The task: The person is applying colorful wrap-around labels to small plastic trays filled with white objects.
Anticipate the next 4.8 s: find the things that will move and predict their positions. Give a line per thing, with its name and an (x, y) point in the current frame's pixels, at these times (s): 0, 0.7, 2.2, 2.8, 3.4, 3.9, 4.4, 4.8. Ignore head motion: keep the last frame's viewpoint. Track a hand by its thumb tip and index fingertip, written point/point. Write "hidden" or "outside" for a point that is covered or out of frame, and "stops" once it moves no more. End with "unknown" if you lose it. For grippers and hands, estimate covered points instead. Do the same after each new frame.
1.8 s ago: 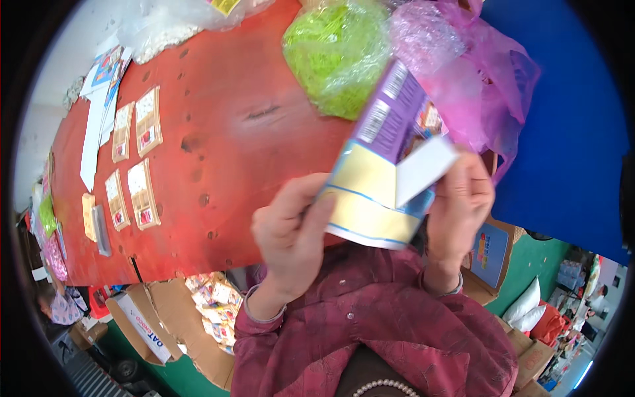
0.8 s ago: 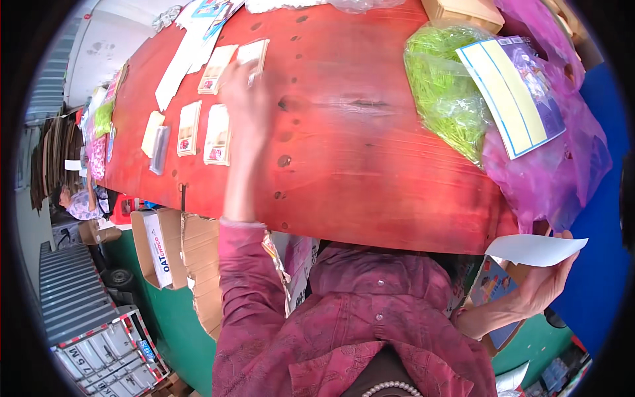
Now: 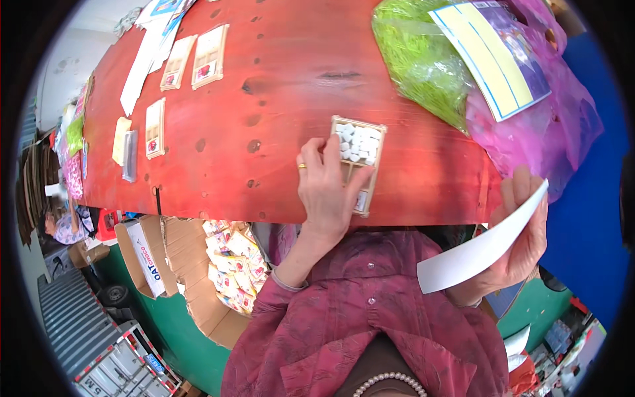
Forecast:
blue wrap-around label: (486, 248) (419, 230) (359, 182) (363, 178) (358, 184) (322, 218) (319, 225) (319, 228)
beige tray of white pieces: (355, 164) (366, 169) (366, 169) (366, 169) (360, 174) (322, 204) (317, 213) (314, 214)
left hand: (361, 167)/(333, 137) (417, 261)/(416, 212) (327, 171)/(320, 164) (333, 170)/(324, 160) (330, 181)/(319, 170) (308, 234)/(282, 220) (302, 238)/(284, 229) (299, 240)/(278, 224)
right hand: (538, 194)/(538, 192) (413, 273)/(422, 229) (391, 194)/(402, 171) (389, 182)/(404, 166) (384, 185)/(399, 167) (348, 213)/(360, 190) (344, 219)/(354, 190) (342, 226)/(355, 183)

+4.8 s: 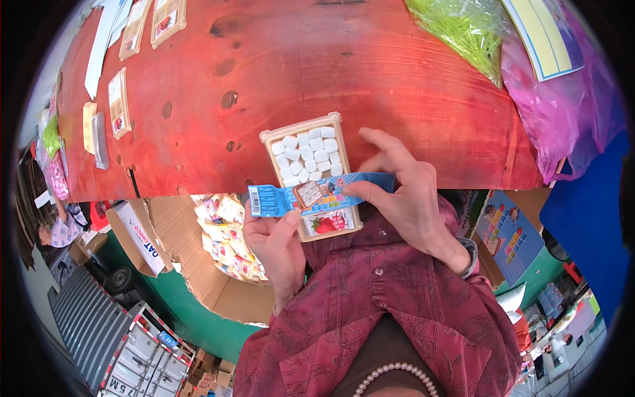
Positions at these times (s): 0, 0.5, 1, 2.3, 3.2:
blue wrap-around label: (319, 195) (334, 200) (403, 220) (424, 235) (383, 164)
beige tray of white pieces: (313, 179) (338, 165) (435, 244) (456, 243) (383, 144)
left hand: (295, 211)/(268, 194) (317, 217)/(270, 191) (363, 232)/(370, 231) (412, 237)/(413, 207) (349, 164)/(366, 148)
right hand: (349, 192)/(363, 137) (360, 197)/(356, 177) (422, 227)/(402, 218) (447, 209)/(424, 216) (401, 165)/(394, 150)

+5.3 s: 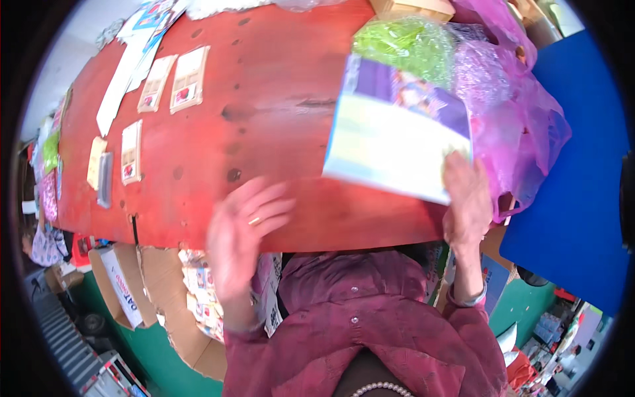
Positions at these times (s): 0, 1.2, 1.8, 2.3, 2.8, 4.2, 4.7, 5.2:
label backing sheet: (400, 131) (365, 208) (379, 198) (380, 196) (378, 201) (385, 199) stops
purple wrap-around label: (409, 101) (359, 195) (384, 187) (381, 187) stops
left hand: (222, 199)/(260, 178) (350, 226)/(361, 208) (364, 218)/(365, 210) (363, 218)/(364, 214) (360, 217)/(353, 210) (363, 219)/(360, 215) (359, 220)/(356, 216) (365, 219)/(359, 218)
right hand: (465, 182)/(455, 162) (357, 217)/(356, 186) (371, 220)/(362, 194) (375, 220)/(366, 194) (371, 223)/(367, 195) (376, 225)/(370, 200) (374, 223)/(370, 202) (377, 215)/(374, 200)

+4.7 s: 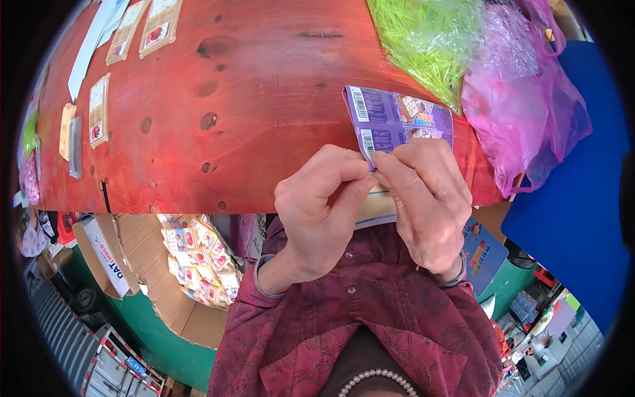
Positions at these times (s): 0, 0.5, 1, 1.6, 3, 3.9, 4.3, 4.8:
label backing sheet: (395, 154) (398, 156) (400, 159) (399, 156) (473, 26) stops
purple wrap-around label: (409, 142) (409, 144) (413, 148) (414, 141) (522, 214) (509, 210) (515, 214) (514, 229)
beige tray of white pieces: (160, 24) (160, 24) (160, 24) (160, 24) (160, 24) (160, 24) (160, 24) (171, 18)
left hand: (367, 179)/(365, 175) (375, 179)/(368, 177) (374, 184)/(373, 180) (371, 173)/(371, 170) (119, 237)/(124, 227) (197, 231)/(181, 237) (98, 173)/(91, 162) (165, 15)/(147, 13)
right hand: (386, 185)/(386, 159) (390, 175)/(390, 157) (394, 180)/(393, 165) (391, 158)/(396, 155) (558, 194)/(560, 199) (554, 179)/(553, 181) (560, 178)/(553, 172) (546, 195)/(547, 190)

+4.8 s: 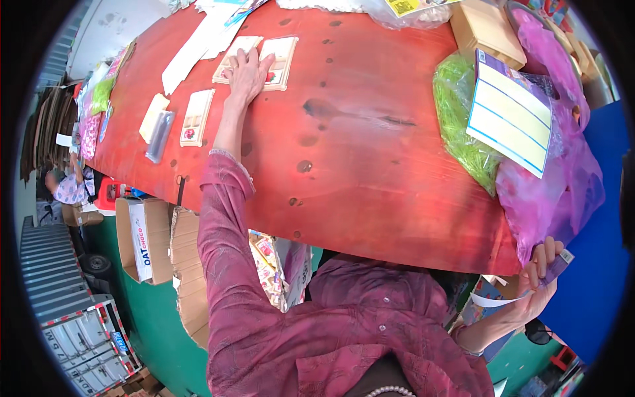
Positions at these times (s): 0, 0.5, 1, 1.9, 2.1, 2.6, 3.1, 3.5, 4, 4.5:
purple wrap-around label: (526, 292) (520, 289) (517, 289) (502, 253) (479, 240) (430, 236) (399, 234) (399, 220) (398, 209) (398, 208)
beige tray of white pieces: (278, 64) (351, 143) (403, 198) stops
beige tray of white pieces: (234, 59) (283, 94) stops
left hand: (273, 58)/(255, 48) (346, 140)/(321, 101) (407, 202)/(390, 145) (421, 266)/(440, 238) (452, 277)/(471, 253) (397, 237)/(410, 226) (368, 234)/(368, 227) (374, 217)/(372, 214) (369, 206)/(367, 201) (371, 205)/(368, 200)
right hand: (555, 262)/(557, 258) (561, 254)/(553, 248) (555, 256)/(547, 242) (536, 235)/(526, 236) (477, 260)/(485, 254) (443, 256)/(463, 217) (423, 239)/(434, 216) (425, 222)/(432, 220) (422, 206)/(432, 213) (418, 205)/(429, 209)

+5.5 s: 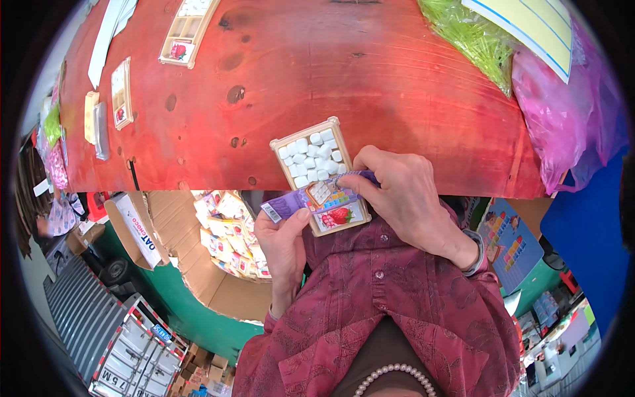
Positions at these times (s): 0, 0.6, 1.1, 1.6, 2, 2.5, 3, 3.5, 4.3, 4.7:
purple wrap-around label: (322, 195) (326, 204) (409, 226) (425, 249) (408, 258) (404, 258) (400, 255) (406, 253) (369, 196) (281, 210)
beige tray of white pieces: (319, 177) (321, 171) (437, 251) (455, 271) (444, 271) (437, 270) (429, 270) (431, 260) (365, 175) (262, 191)
left hand: (305, 210)/(295, 195) (304, 223)/(283, 221) (366, 271)/(366, 263) (389, 290)/(409, 264) (395, 270)/(398, 253) (401, 266)/(407, 239) (399, 247)/(402, 211) (392, 226)/(388, 210) (345, 184)/(365, 170) (262, 214)/(256, 178)
right hand: (348, 178)/(365, 172) (359, 194)/(368, 172) (437, 232)/(412, 218) (463, 266)/(435, 247) (442, 260)/(425, 244) (431, 261)/(420, 247) (420, 258)/(413, 235) (428, 239)/(414, 230) (386, 200)/(384, 153) (395, 181)/(389, 149)

